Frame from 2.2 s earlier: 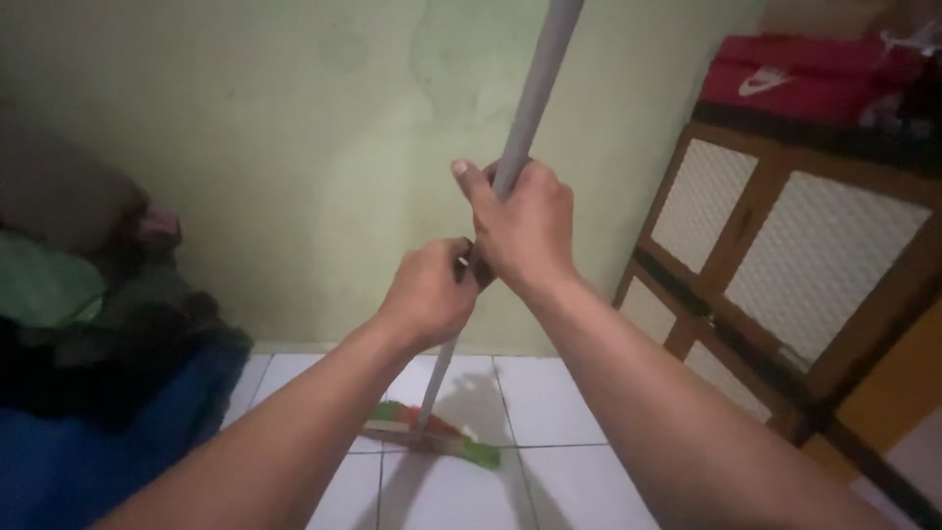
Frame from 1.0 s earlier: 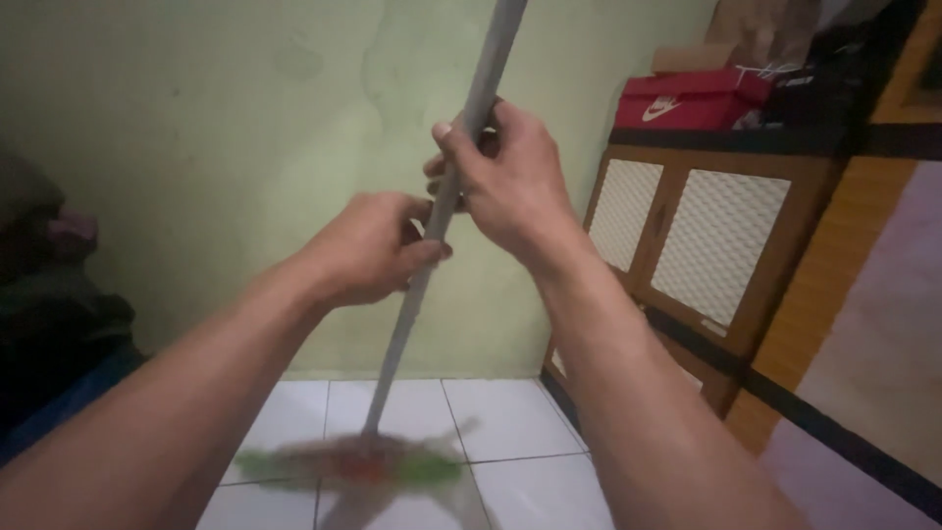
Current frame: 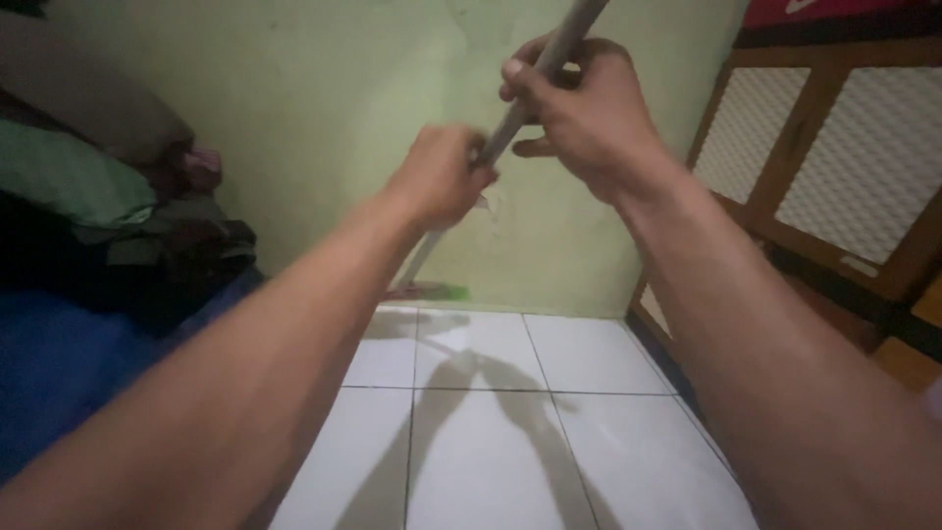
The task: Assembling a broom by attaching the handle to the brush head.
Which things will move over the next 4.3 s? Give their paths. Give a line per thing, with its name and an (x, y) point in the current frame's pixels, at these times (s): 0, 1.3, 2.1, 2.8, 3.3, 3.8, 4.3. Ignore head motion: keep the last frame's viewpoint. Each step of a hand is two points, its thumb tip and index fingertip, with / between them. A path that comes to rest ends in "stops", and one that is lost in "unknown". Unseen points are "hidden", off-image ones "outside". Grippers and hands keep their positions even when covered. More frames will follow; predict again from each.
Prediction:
broom with gray handle and green-orange bristles: (437, 233) (466, 239) (474, 242) (577, 266) (620, 247) (664, 302) (625, 249)
left hand: (495, 174)/(485, 163) (470, 247)/(466, 236) (542, 185)/(535, 158) (602, 241)/(589, 240) (622, 257)/(619, 251) (707, 262)/(700, 253) (630, 270)/(611, 244)
right hand: (513, 69)/(519, 65) (496, 180)/(493, 190) (568, 80)/(562, 95) (656, 127)/(650, 138) (640, 204)/(638, 208) (786, 144)/(765, 172) (676, 180)/(683, 190)

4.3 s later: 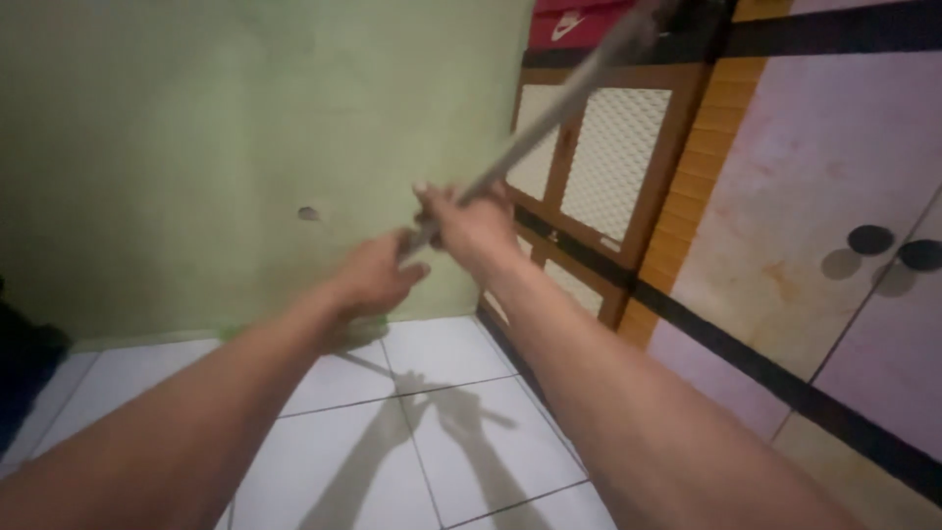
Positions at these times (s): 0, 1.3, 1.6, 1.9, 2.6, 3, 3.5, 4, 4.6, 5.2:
broom with gray handle and green-orange bristles: (408, 247) (187, 291) (126, 240) (131, 282) (184, 226) (303, 261) (344, 247) (438, 256) (443, 240) (269, 248)
left hand: (424, 266)/(408, 243) (222, 278)/(213, 272) (179, 221)/(186, 215) (178, 253)/(176, 247) (224, 196)/(224, 186) (332, 258)/(326, 238) (407, 174)/(402, 155) (458, 270)/(458, 252) (495, 196)/(487, 177) (306, 228)/(306, 212)
right hand: (427, 181)/(440, 189) (211, 156)/(208, 184) (86, 52)/(136, 77) (91, 175)/(129, 182) outside/(177, 12) (308, 189)/(320, 197) (406, 55)/(418, 62) (452, 201)/(458, 231) (531, 16)/(523, 43) (306, 76)/(306, 104)

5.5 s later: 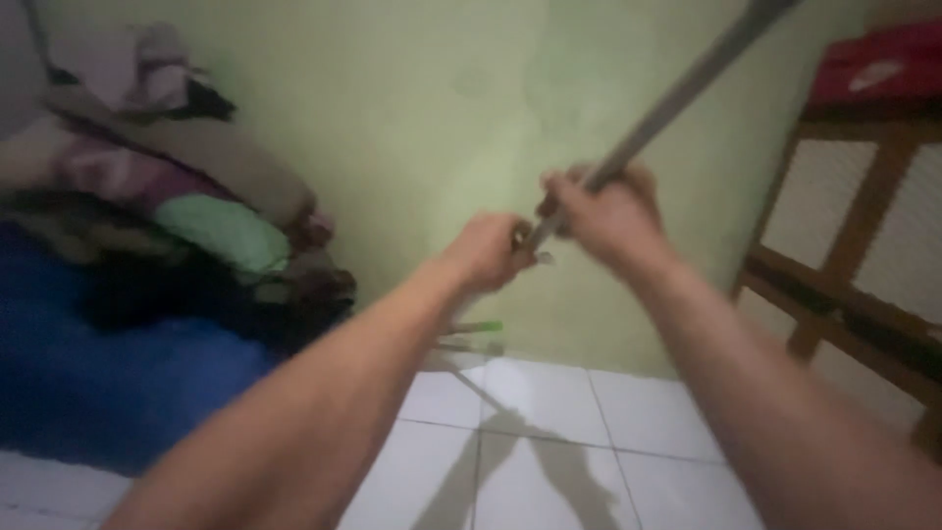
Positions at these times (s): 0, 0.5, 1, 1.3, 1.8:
broom with gray handle and green-orange bristles: (523, 247) (471, 304) (493, 274) (496, 322) (531, 259)
left hand: (536, 258)/(528, 243) (490, 294)/(486, 287) (521, 271)/(513, 252) (520, 302)/(507, 296) (559, 234)/(549, 224)
right hand: (551, 179)/(551, 203) (497, 194)/(495, 222) (513, 181)/(521, 206) (519, 230)/(525, 249) (573, 117)/(575, 147)

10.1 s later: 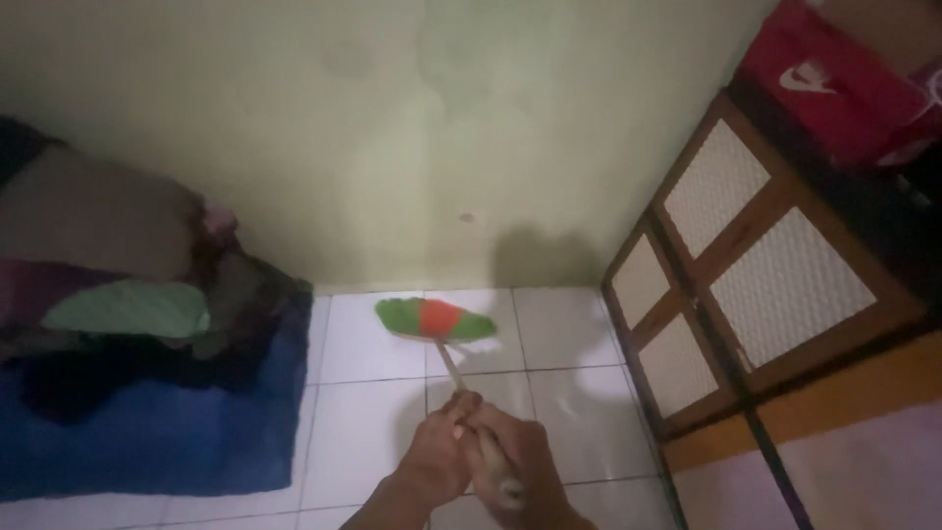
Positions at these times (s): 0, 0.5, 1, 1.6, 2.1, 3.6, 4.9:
broom with gray handle and green-orange bristles: (458, 383) (481, 383) (497, 377) (532, 369) (557, 400) (588, 392) (475, 364)
left hand: (476, 438)/(487, 416) (521, 420)/(525, 413) (529, 415)/(527, 405) (576, 417)/(579, 410) (576, 429)/(581, 416) (587, 403)/(589, 400) (484, 391)/(492, 378)
right hand: (463, 432)/(462, 427) (507, 433)/(501, 410) (548, 446)/(548, 426) (572, 406)/(574, 401) (626, 493)/(612, 488) (635, 399)/(634, 405) (497, 386)/(502, 380)

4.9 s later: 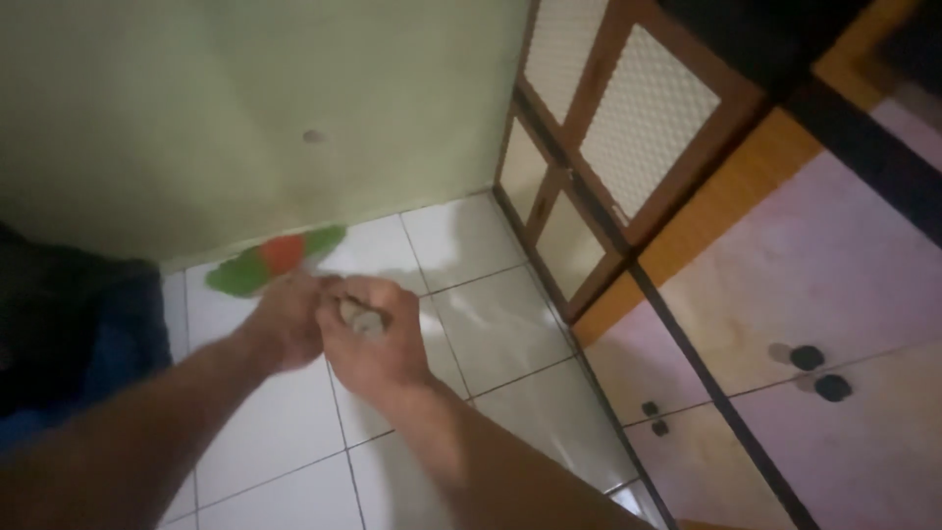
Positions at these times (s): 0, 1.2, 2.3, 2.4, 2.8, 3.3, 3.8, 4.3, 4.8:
broom with gray handle and green-orange bristles: (309, 286) (230, 338) (261, 298) (280, 303) (316, 302) (352, 306) (392, 256) (437, 296) (429, 278)
left hand: (342, 316)/(352, 300) (278, 350)/(287, 346) (299, 315)/(318, 312) (334, 330)/(339, 311) (362, 322)/(367, 302) (399, 350)/(397, 322) (423, 307)/(427, 274) (456, 311)/(462, 302) (443, 313)/(449, 296)
right hand: (325, 299)/(332, 291) (219, 321)/(219, 361) (287, 293)/(282, 313) (303, 324)/(305, 337) (347, 309)/(343, 324) (363, 335)/(369, 326) (416, 280)/(408, 271) (464, 298)/(455, 314) (456, 300)/(461, 297)

